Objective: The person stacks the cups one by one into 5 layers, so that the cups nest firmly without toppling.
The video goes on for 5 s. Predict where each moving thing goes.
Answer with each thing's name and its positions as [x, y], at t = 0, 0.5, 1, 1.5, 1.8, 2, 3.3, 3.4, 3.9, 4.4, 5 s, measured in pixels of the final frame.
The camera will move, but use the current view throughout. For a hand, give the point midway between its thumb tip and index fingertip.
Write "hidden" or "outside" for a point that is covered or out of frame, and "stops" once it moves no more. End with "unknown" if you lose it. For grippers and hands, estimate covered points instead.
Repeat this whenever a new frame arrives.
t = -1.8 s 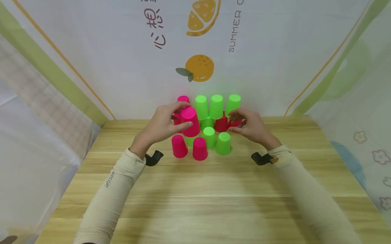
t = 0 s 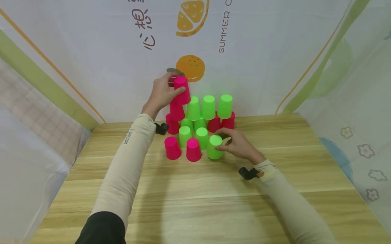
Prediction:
green plastic cup: [214, 147] [216, 138] [210, 124] [201, 103] [199, 97] [198, 94] [201, 87] stops
pink plastic cup: [194, 150] [194, 150] [194, 150] [194, 150] [194, 150] [194, 150] [193, 149] [193, 149] [192, 147] [198, 129] [224, 92]
left hand: [178, 81] [165, 92] [162, 112] [172, 134] [183, 149] [184, 151] [186, 147] [187, 146] [188, 145] [197, 125] [223, 85]
right hand: [212, 142] [213, 133] [209, 117] [199, 94] [198, 88] [197, 84] [203, 80] [207, 81] [222, 102] [228, 129] [234, 139]

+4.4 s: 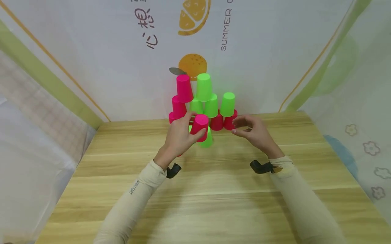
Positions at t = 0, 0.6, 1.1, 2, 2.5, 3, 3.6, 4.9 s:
pink plastic cup: [200, 127] [226, 90] [229, 84] [225, 85] [221, 85] stops
green plastic cup: [207, 140] [207, 140] [207, 140] [207, 140] [207, 140] [207, 140] [203, 136] [208, 106]
left hand: [199, 123] [225, 84] [226, 78] [220, 80] [206, 74] [174, 97] [170, 132] [171, 140]
right hand: [230, 127] [236, 137] [237, 141] [233, 143] [226, 141] [209, 130] [199, 129] [204, 98]

